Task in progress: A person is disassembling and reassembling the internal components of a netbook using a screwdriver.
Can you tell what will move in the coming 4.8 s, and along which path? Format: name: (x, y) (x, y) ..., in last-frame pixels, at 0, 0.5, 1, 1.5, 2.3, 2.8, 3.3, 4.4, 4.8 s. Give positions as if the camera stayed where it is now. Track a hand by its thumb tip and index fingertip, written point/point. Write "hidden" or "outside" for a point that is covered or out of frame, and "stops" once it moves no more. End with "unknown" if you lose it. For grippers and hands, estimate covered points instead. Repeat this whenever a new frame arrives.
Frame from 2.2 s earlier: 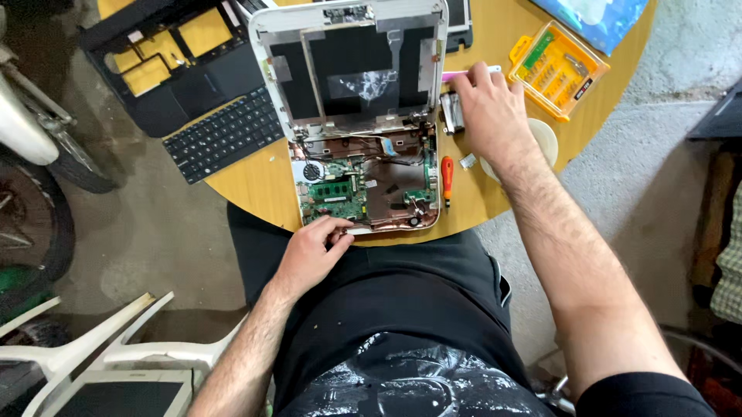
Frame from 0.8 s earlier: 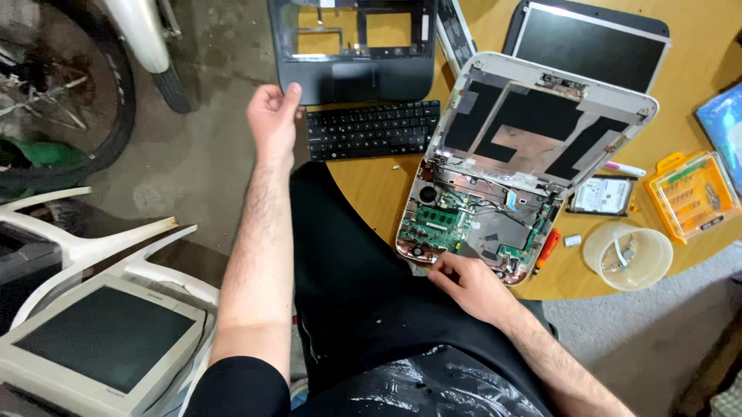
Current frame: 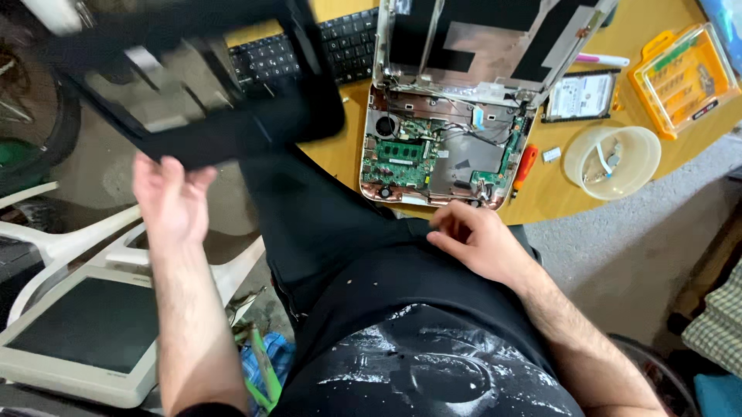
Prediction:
black netbook palmrest cover with metallic underside: (191, 79) (385, 253) (413, 265) (426, 254) (433, 248) stops
white flat ribbon cable: (602, 159) (602, 159) (602, 159) (602, 159) (602, 159) (602, 159) (601, 152) (458, 194) hidden
left hand: (173, 157)/(164, 147) (307, 244)/(304, 237) (327, 233)/(343, 234) (343, 224)/(361, 218) (351, 213)/(372, 214) (365, 191)/(368, 187) (349, 176)/(348, 171) (462, 189)/(460, 190) (450, 188)/(452, 179)
right hand: (431, 237)/(435, 231) (456, 260)/(451, 236) (478, 257)/(463, 256) (492, 260)/(478, 240) (530, 255)/(499, 233) (592, 206)/(595, 191) (607, 166)/(612, 153) (469, 194)/(475, 203) (456, 189)/(458, 184)

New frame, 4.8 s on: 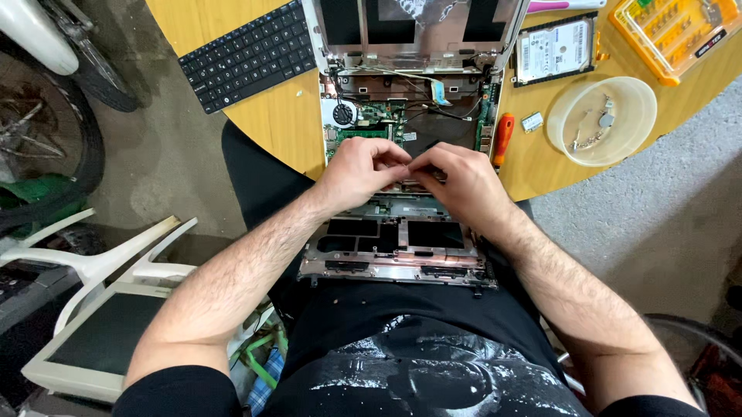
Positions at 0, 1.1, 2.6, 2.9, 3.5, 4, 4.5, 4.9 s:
white flat ribbon cable: hidden hidden (400, 166) (414, 155) (424, 156) stops
left hand: (408, 173)/(410, 164) (374, 195)/(371, 193) (401, 164)/(401, 167) (387, 155)/(394, 154) (386, 185)/(401, 170) stops
right hand: (415, 174)/(414, 168) (410, 157)/(410, 149) (413, 178)/(408, 161) (424, 160)/(423, 155) (415, 155)/(412, 150) stops

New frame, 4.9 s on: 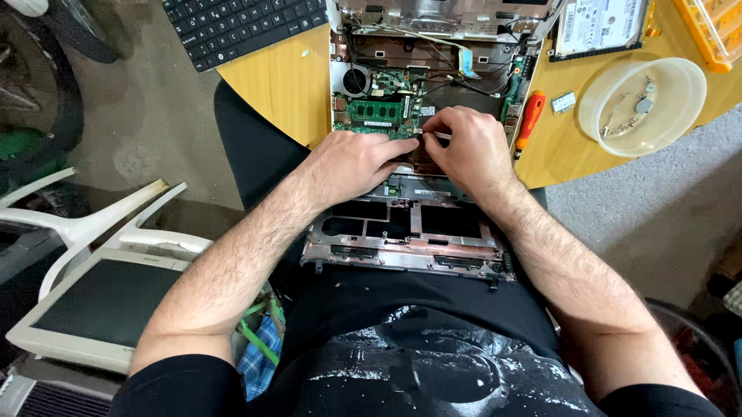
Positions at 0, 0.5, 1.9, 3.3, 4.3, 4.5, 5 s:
red-orange screwdriver: (529, 119) (529, 119) (529, 119) (475, 134) (464, 132) stops
white flat ribbon cable: (439, 136) (439, 135) (437, 102) stops
left hand: (393, 166)/(412, 147) (393, 166)/(415, 147) (372, 170)/(427, 140) (382, 155)/(418, 136) (388, 150)/(419, 134) stops
right hand: (427, 133)/(428, 130) (425, 132)/(428, 129) (526, 147)/(550, 148) (446, 138)/(454, 128) (439, 135)/(448, 130) stops

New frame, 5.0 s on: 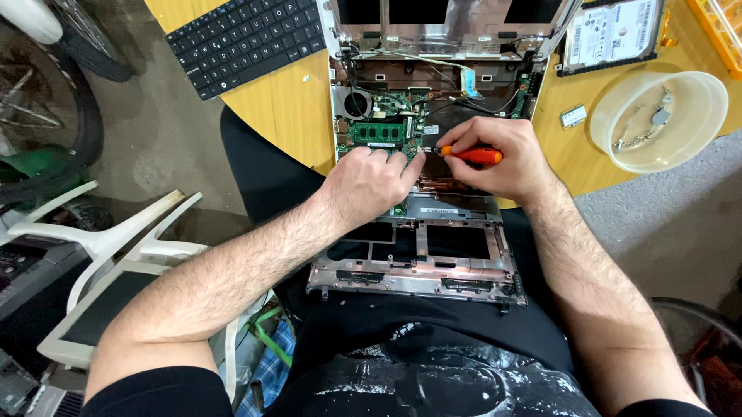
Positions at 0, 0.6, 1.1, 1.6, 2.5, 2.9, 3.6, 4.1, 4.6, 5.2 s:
red-orange screwdriver: (471, 154) (469, 155) (466, 156) (472, 153) (559, 151) (576, 167) (561, 159) stops
white flat ribbon cable: (430, 149) (430, 149) (430, 149) (430, 149) (430, 149) (521, 162) hidden hidden hidden hidden
left hand: (398, 168)/(423, 155) (401, 169)/(422, 155) (402, 167)/(422, 155) (407, 174)/(418, 165) (396, 178)/(404, 154) (459, 168)/(465, 157) (459, 151)/(457, 152) (459, 153)/(455, 157) (458, 152)/(450, 158) (465, 146)/(460, 155)
right hand: (444, 157)/(454, 155) (442, 155)/(454, 155) (439, 160)/(443, 157) (440, 157)/(447, 153) (514, 151)/(519, 144) (557, 160)/(544, 164) (538, 152)/(534, 152) stops

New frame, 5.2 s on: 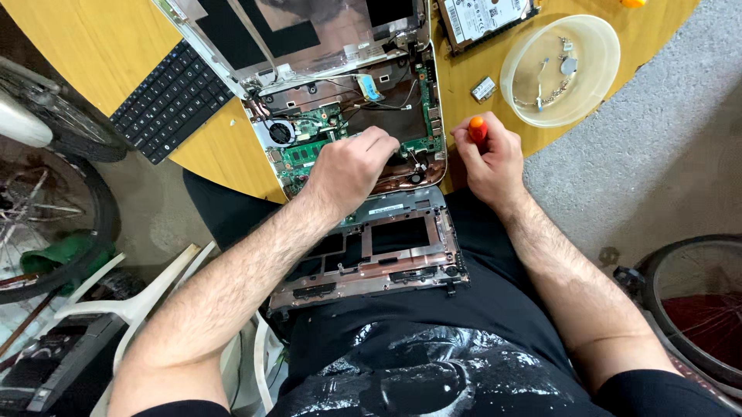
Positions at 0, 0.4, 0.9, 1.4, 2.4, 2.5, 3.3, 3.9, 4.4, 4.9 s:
left hand: (389, 143)/(387, 152) (385, 160)/(386, 149) (399, 157)/(397, 150) (397, 155)/(398, 150) (393, 145)/(386, 152) (392, 144)/(383, 153) (395, 146)/(388, 153) (396, 149)/(390, 154) (396, 146)/(389, 154) (397, 152)/(389, 146)

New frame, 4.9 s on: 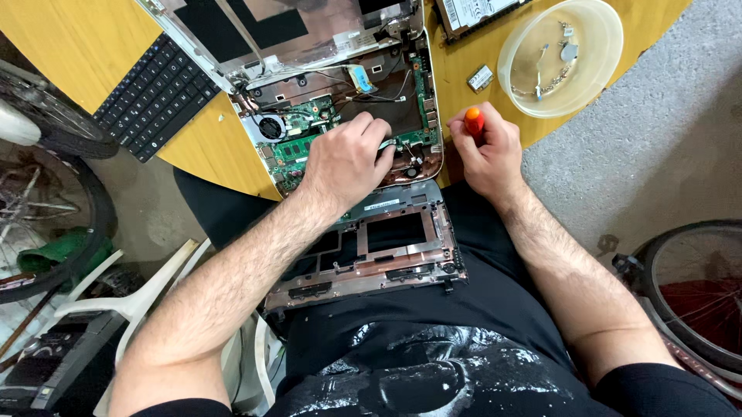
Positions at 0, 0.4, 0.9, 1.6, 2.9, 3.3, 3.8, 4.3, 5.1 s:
left hand: (392, 146)/(383, 139) (389, 141)/(381, 143) (376, 146)/(375, 150) (364, 144)/(365, 146) (376, 142)/(383, 149) (374, 147)/(375, 145) (378, 132)/(377, 143) (385, 142)/(380, 137) (395, 138)/(389, 135)

